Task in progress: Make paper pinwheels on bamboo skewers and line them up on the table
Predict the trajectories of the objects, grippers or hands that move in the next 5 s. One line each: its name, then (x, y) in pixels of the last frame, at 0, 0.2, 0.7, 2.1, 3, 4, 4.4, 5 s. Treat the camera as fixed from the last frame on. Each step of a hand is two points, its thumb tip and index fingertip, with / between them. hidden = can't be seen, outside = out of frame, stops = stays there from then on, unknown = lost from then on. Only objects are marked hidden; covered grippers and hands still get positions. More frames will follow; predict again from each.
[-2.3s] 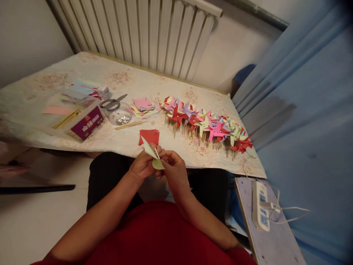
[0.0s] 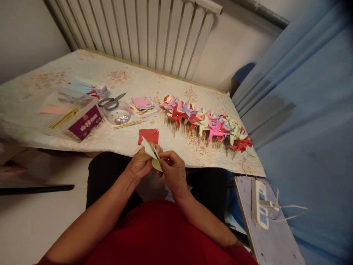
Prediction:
light green paper pinwheel on a bamboo skewer: (151, 153) (152, 153) (151, 153) (153, 153) (155, 145) (161, 139) (160, 131) (162, 119)
left hand: (157, 154)/(152, 152) (156, 154)/(152, 152) (157, 154)/(151, 153) (157, 153)/(152, 151) (159, 143)/(155, 143) (157, 139)/(154, 144) (156, 134)/(154, 140) (151, 123)/(152, 125)
right hand: (158, 159)/(158, 159) (158, 160)/(158, 159) (158, 158)/(157, 159) (156, 159)/(155, 159) (162, 160)/(163, 162) (167, 155)/(168, 157) (165, 146)/(165, 149) (161, 132)/(161, 136)

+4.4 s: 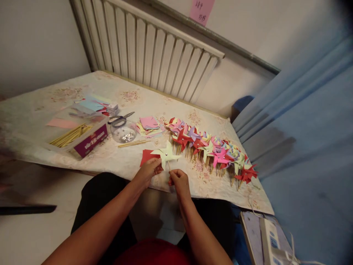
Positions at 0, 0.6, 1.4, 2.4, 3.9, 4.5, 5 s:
light green paper pinwheel on a bamboo skewer: (167, 155) (169, 141) (157, 135) (158, 133) (162, 134) (162, 131) (156, 129)
left hand: (164, 158)/(160, 164) (158, 145)/(158, 146) (154, 136)/(153, 141) (155, 134)/(155, 139) (152, 135)/(152, 138) (156, 139)/(155, 140) (156, 137)/(155, 139)
right hand: (171, 172)/(170, 175) (167, 155)/(166, 158) (161, 149)/(161, 152) (160, 150)/(158, 150) (163, 150)/(163, 149) (163, 148)/(163, 147) (157, 144)/(157, 144)

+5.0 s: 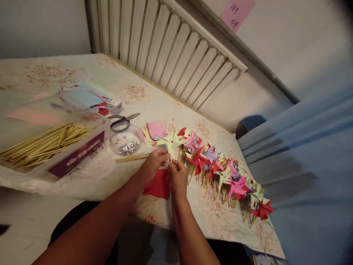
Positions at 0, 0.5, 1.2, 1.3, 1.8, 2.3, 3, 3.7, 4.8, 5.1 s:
left hand: (172, 156)/(168, 156) (170, 155)/(165, 158) (171, 155)/(169, 156) (171, 155)/(169, 156) (173, 157)/(169, 158) (172, 157)/(167, 159) (169, 150)/(164, 153) (166, 147)/(162, 149) (174, 159)/(169, 162) (174, 158)/(169, 162)
right hand: (170, 164)/(169, 162) (168, 164)/(166, 163) (169, 165)/(168, 163) (169, 165)/(168, 165) (170, 163)/(169, 167) (170, 164)/(169, 168) (174, 168)/(174, 172) (173, 172)/(174, 176) (170, 169)/(170, 172) (170, 168)/(170, 172)

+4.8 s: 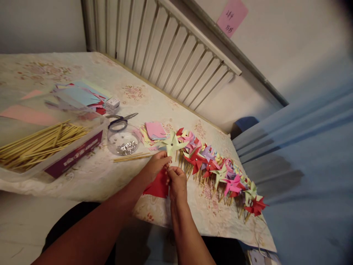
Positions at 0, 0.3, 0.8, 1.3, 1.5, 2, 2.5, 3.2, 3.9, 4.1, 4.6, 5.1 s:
light green paper pinwheel on a bamboo skewer: (172, 146) (172, 146) (172, 145) (170, 144) (171, 144) (172, 144) (170, 144) (169, 142) (182, 181) (185, 179) (191, 178) (197, 180)
left hand: (173, 158)/(168, 162) (173, 158)/(168, 162) (172, 159)/(168, 161) (171, 158)/(169, 160) (171, 157)/(167, 160) (172, 158)/(167, 160) (171, 157)/(168, 159) (169, 157)/(166, 159) (191, 201)/(182, 197) (190, 198)/(179, 198) (194, 195)/(184, 197) (188, 197)/(181, 196)
right hand: (169, 168)/(168, 171) (168, 168)/(168, 171) (167, 167)/(168, 170) (168, 168)/(168, 171) (169, 168)/(169, 171) (168, 168)/(168, 172) (169, 168)/(168, 169) (181, 193)/(176, 192) (181, 192)/(178, 189) (183, 196)/(179, 193) (183, 197)/(183, 199) (192, 199)/(192, 201)

